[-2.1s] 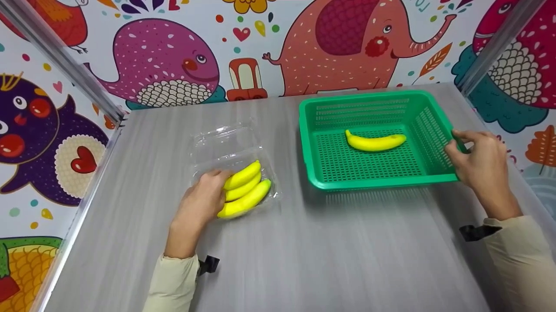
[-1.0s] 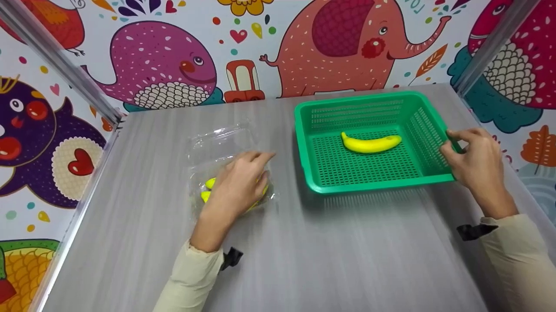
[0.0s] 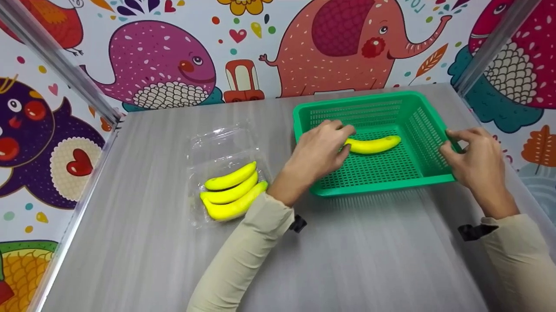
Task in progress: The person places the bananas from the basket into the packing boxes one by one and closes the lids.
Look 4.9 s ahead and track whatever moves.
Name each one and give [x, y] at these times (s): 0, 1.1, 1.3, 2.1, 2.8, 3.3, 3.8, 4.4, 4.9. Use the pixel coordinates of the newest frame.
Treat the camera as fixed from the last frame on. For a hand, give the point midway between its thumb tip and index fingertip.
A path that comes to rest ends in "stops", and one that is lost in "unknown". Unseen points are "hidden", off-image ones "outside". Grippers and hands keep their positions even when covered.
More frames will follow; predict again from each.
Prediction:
left hand: [351, 144] [380, 143] [380, 143] [368, 148] [366, 151] [365, 155] [368, 157] [371, 154] [375, 154]

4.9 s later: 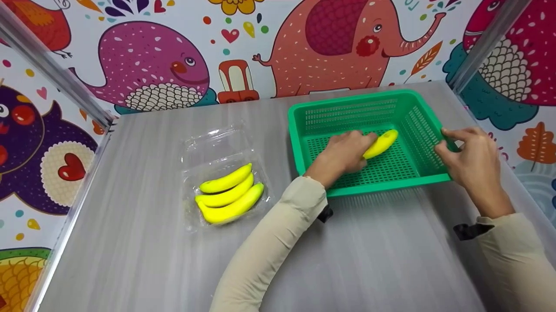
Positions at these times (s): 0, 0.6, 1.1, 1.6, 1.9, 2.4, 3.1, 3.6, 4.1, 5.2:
yellow banana: [372, 150] [369, 152] [361, 155] [332, 161] [318, 164] [284, 170] [255, 174] [238, 177] [234, 183] [236, 191]
left hand: [371, 154] [363, 156] [352, 163] [324, 170] [309, 173] [279, 180] [250, 183] [234, 186] [228, 193] [224, 201]

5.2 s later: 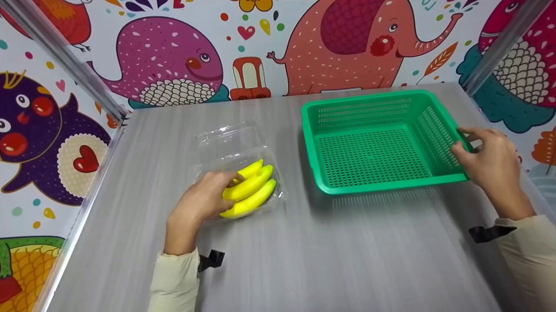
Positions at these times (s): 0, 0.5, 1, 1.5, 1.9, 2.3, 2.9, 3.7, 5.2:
left hand: [236, 196] [237, 195] [235, 183] [208, 157] [195, 157] [189, 158] [188, 159] [188, 158] [179, 149]
right hand: [460, 139] [461, 139] [445, 132] [390, 116] [336, 117] [298, 123] [272, 133] [267, 139] [264, 133]

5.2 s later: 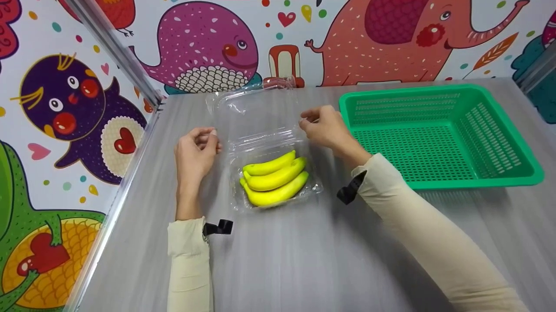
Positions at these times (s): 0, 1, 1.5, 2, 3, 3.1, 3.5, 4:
clear plastic clamshell box: [268, 153] [269, 162] [272, 165] [273, 173] stops
left hand: [215, 135] [205, 129] [207, 145] [217, 172] [229, 200] stops
right hand: [300, 123] [306, 118] [309, 130] [311, 155] [312, 184] stops

